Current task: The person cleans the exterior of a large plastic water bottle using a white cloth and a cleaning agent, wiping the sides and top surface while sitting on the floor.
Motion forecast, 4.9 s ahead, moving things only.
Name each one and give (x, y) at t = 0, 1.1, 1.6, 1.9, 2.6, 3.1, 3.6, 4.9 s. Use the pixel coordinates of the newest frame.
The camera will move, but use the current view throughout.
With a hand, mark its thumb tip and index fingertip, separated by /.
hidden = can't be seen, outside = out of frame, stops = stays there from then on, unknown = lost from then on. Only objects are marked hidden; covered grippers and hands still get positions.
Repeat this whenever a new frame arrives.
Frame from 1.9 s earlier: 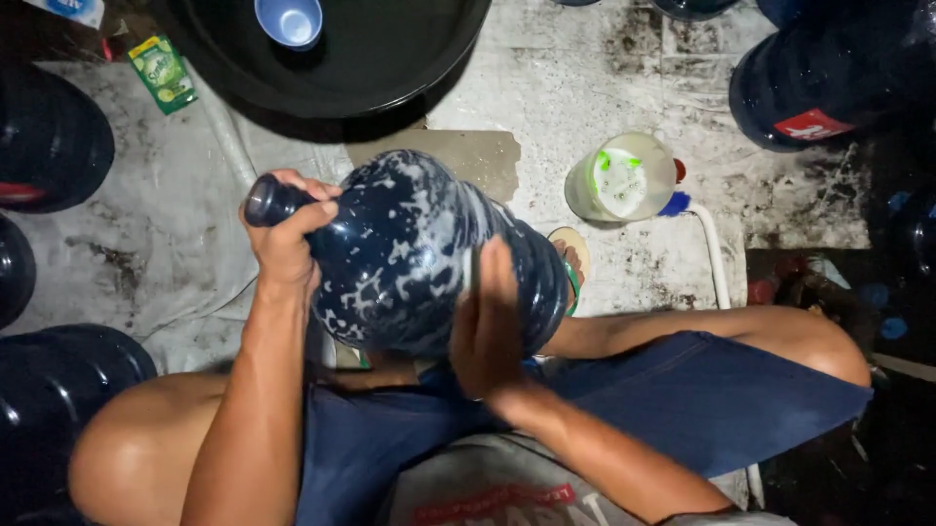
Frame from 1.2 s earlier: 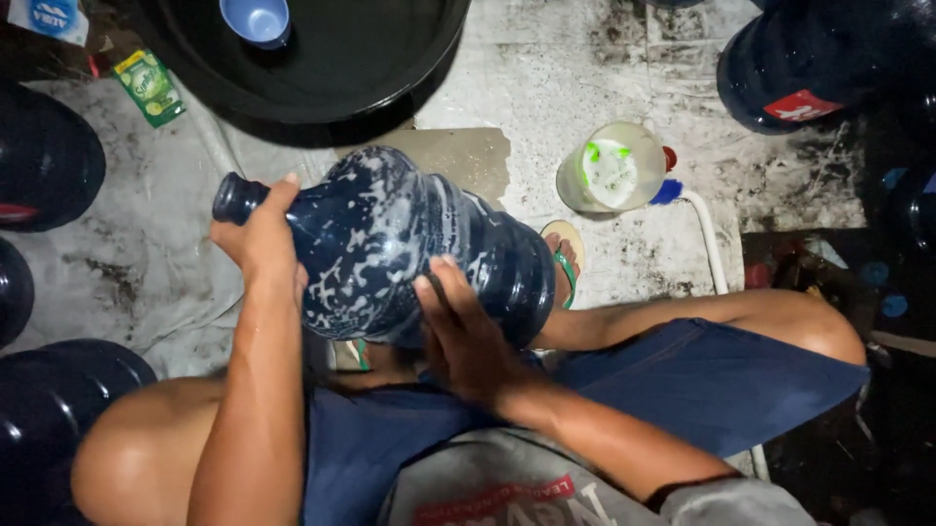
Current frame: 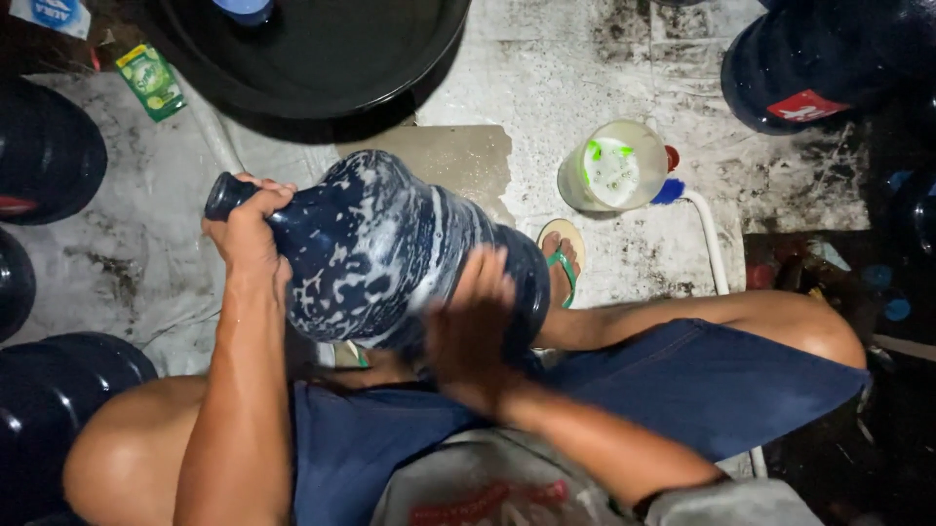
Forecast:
large soapy blue water bottle: (398, 251) (377, 242) (374, 236) (376, 238) (378, 239) (389, 249) (385, 240) (373, 235)
white and dark scrubbing pad: (436, 292) (412, 262) (409, 259) (417, 221) (459, 206) (458, 172) (467, 217) (461, 210)
left hand: (292, 192)/(261, 182) (273, 185)/(240, 170) (264, 185)/(232, 179) (269, 190)/(240, 190) (279, 192)/(246, 189) (317, 220)/(273, 186) (300, 187)/(259, 182) (271, 192)/(235, 189)
right hand: (438, 293)/(475, 248) (395, 292)/(415, 233) (402, 286)/(413, 232) (396, 242)/(429, 192) (465, 230)/(464, 185) (456, 165)/(453, 154) (471, 232)/(466, 220) (455, 233)/(469, 189)

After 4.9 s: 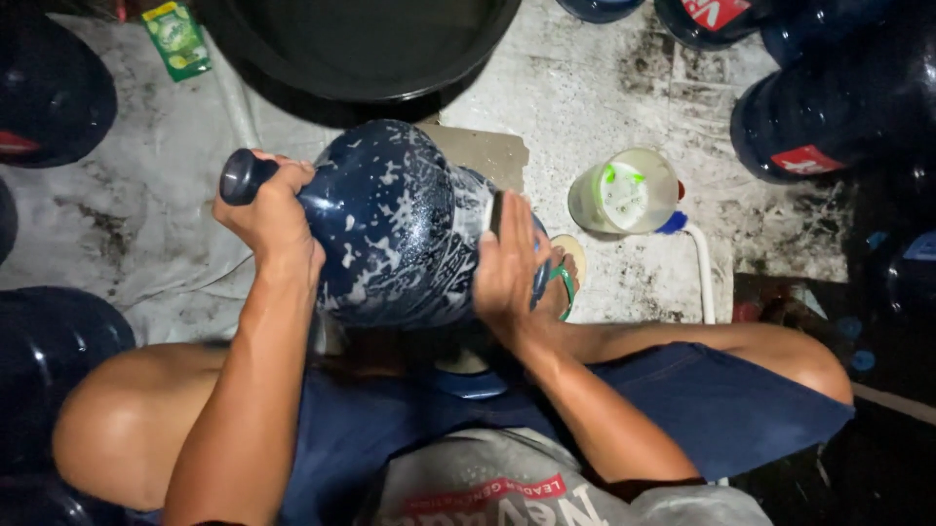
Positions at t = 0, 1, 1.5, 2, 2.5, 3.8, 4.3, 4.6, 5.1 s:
large soapy blue water bottle: (405, 226) (392, 217) (399, 226) (402, 223) (400, 225) (413, 207) (413, 202) (412, 197) (411, 206)
white and dark scrubbing pad: (493, 213) (489, 210) (469, 210) (502, 218) (477, 201) (500, 225) (507, 222) (516, 216) (501, 203)
left hand: (314, 169)/(279, 162) (304, 170)/(271, 170) (321, 173)/(285, 166) (331, 156)/(293, 150) (339, 169)/(304, 157) (363, 183)/(322, 155) (364, 177)/(324, 150) (365, 165)/(324, 148) (375, 175)/(339, 153)
right hand: (484, 236)/(504, 194) (479, 233)/(504, 187) (460, 233)/(481, 184) (493, 237)/(513, 195) (464, 222)/(487, 174) (491, 246)/(516, 192) (496, 248)/(524, 191) (499, 241)/(532, 194) (489, 229)/(523, 168)

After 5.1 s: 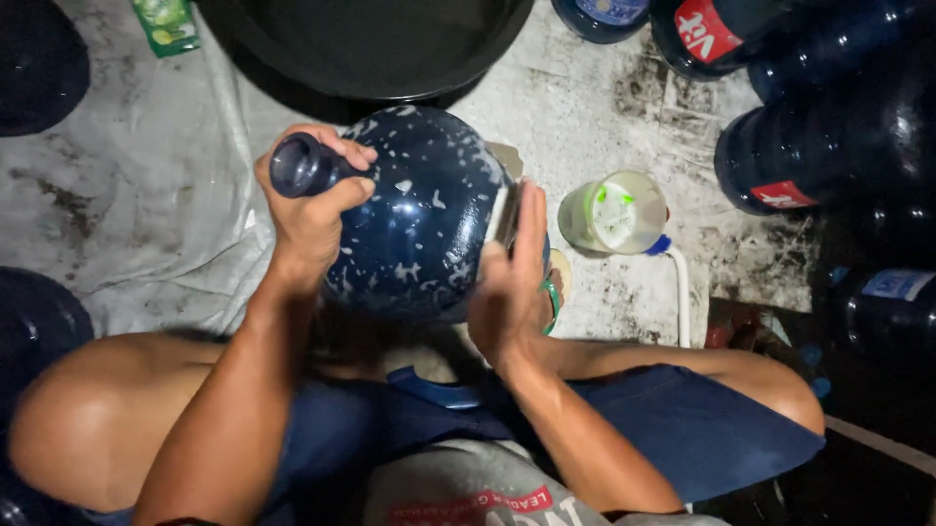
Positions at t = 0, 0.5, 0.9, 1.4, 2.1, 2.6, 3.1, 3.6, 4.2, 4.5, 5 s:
large soapy blue water bottle: (414, 215) (400, 216) (406, 218) (411, 235) (405, 238) (410, 239) (396, 238) (392, 238) (398, 234) (387, 236) (384, 234)
white and dark scrubbing pad: (505, 216) (504, 201) (489, 174) (493, 167) (505, 245) (492, 202) (486, 182) (488, 187) (465, 273) (497, 228) (487, 252)
left hand: (379, 180)/(342, 154) (335, 148)/(299, 139) (354, 150)/(322, 137) (366, 174)/(330, 151) (349, 176)/(313, 151) (350, 146)/(314, 137) (343, 163)/(316, 136) (328, 158)/(302, 140) (339, 162)/(312, 139) (333, 164)/(307, 139) (327, 157)/(301, 140)
right hand: (491, 242)/(530, 183) (497, 223)/(524, 181) (496, 197)/(496, 154) (501, 182)/(497, 147) (497, 279)/(502, 243) (490, 219)/(490, 187) (487, 205)/(493, 161) (492, 178)/(467, 203) (457, 293)/(482, 252) (491, 243)/(513, 199) (480, 277)/(505, 228)

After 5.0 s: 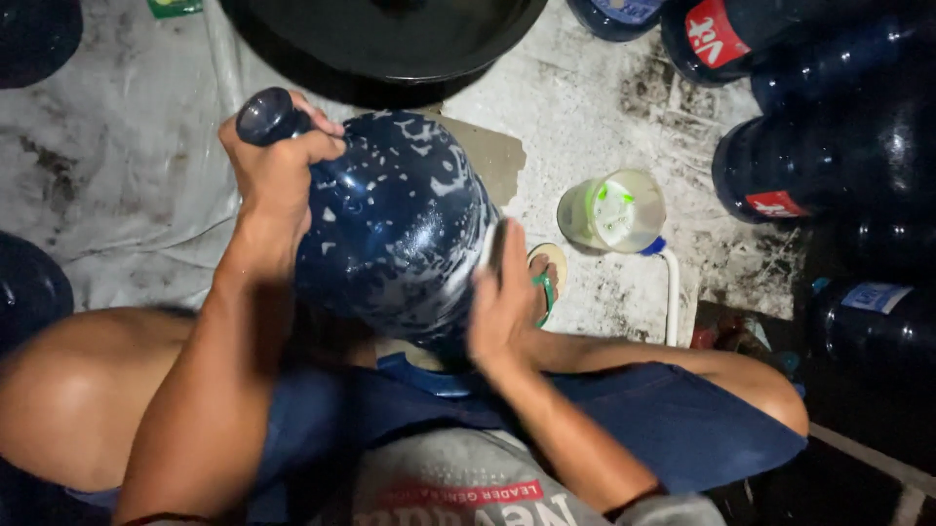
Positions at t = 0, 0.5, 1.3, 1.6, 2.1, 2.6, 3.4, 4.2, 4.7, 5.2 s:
large soapy blue water bottle: (395, 224) (412, 220) (394, 183) (395, 185) (397, 189) (394, 187) (395, 202) (393, 216) stops
white and dark scrubbing pad: (493, 248) (631, 190) (620, 172) (496, 239) (478, 270) (507, 224) (504, 220) (492, 253) (466, 258) (498, 216)
left hand: (342, 142)/(318, 124) (312, 169)/(290, 129) (281, 115)/(250, 112) (287, 115)/(252, 113) (283, 126)/(251, 124) (282, 123)/(220, 133) (284, 130)/(254, 127) (288, 137)/(255, 123) (305, 116)/(237, 120) (299, 120)/(241, 111)
right hand: (484, 272)/(512, 225) (619, 197)/(619, 184) (615, 183)/(620, 161) (485, 245)/(521, 210) (460, 291)/(476, 254) (502, 241)/(519, 201) (490, 242)/(500, 202) (490, 277)/(470, 241) (470, 288)/(443, 257) (491, 237)/(487, 198)

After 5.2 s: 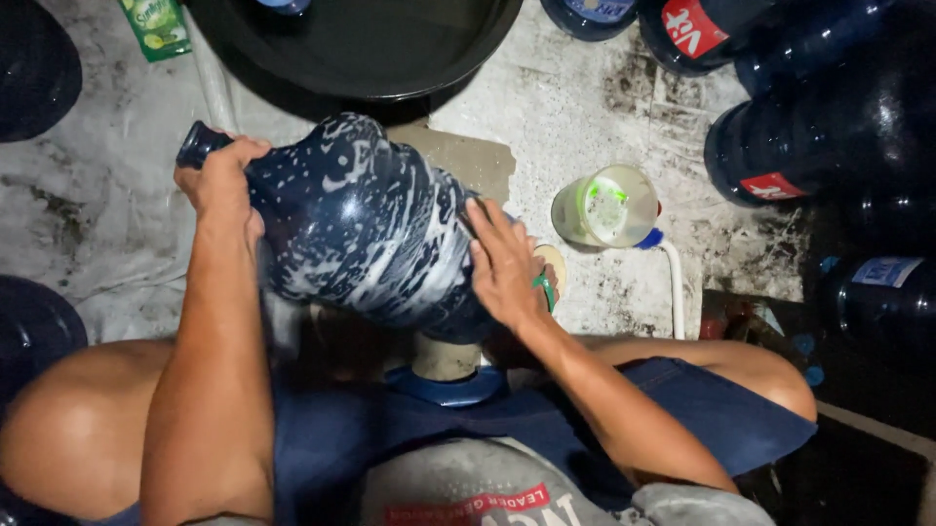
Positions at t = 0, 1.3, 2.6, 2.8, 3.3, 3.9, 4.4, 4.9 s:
large soapy blue water bottle: (373, 226) (367, 237) (357, 238) (350, 257) (352, 253) (363, 256) (364, 252) (370, 247)
white and dark scrubbing pad: (480, 222) (474, 242) (453, 274) (437, 293) (452, 251) (456, 253) (450, 288) (407, 325)
left hand: (278, 142)/(223, 138) (278, 159)/(245, 142) (255, 135)/(189, 163) (256, 156)/(206, 163) (247, 163)/(226, 212) (262, 154)/(214, 172) (260, 161)/(227, 180) (252, 163)/(263, 205)
right hand: (475, 243)/(467, 205) (477, 266)/(452, 235) (458, 300)/(444, 264) (456, 310)/(421, 290) (453, 275)/(451, 235) (465, 269)/(439, 247) (447, 313)/(457, 270) (425, 376)/(405, 309)

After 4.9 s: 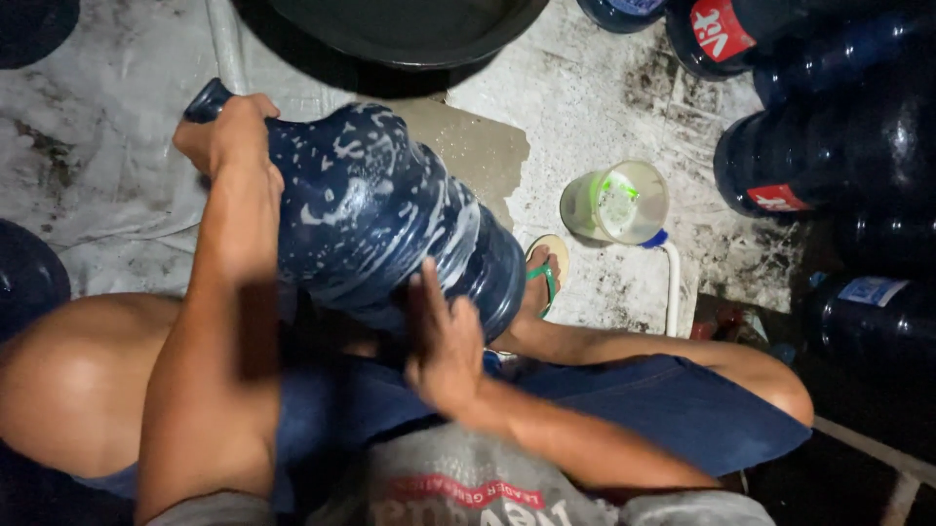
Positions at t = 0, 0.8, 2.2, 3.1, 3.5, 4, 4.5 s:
large soapy blue water bottle: (373, 216) (371, 214) (389, 186) (394, 191) (390, 192) (394, 188) (395, 181)
white and dark scrubbing pad: (418, 297) (470, 262) (466, 252) (455, 270) (459, 260) (499, 226) (499, 208)
left hand: (257, 113)/(265, 160) (248, 118)/(201, 123) (285, 82)/(223, 108) (280, 101)/(222, 114) (284, 100)/(218, 110) (283, 94)/(232, 106) (278, 98)/(240, 121)
right hand: (431, 350)/(419, 279) (467, 279)/(487, 235) (475, 288)/(457, 243) (467, 309)/(446, 264) (486, 292)/(450, 251) (500, 245)/(517, 204) (490, 218)/(515, 189)

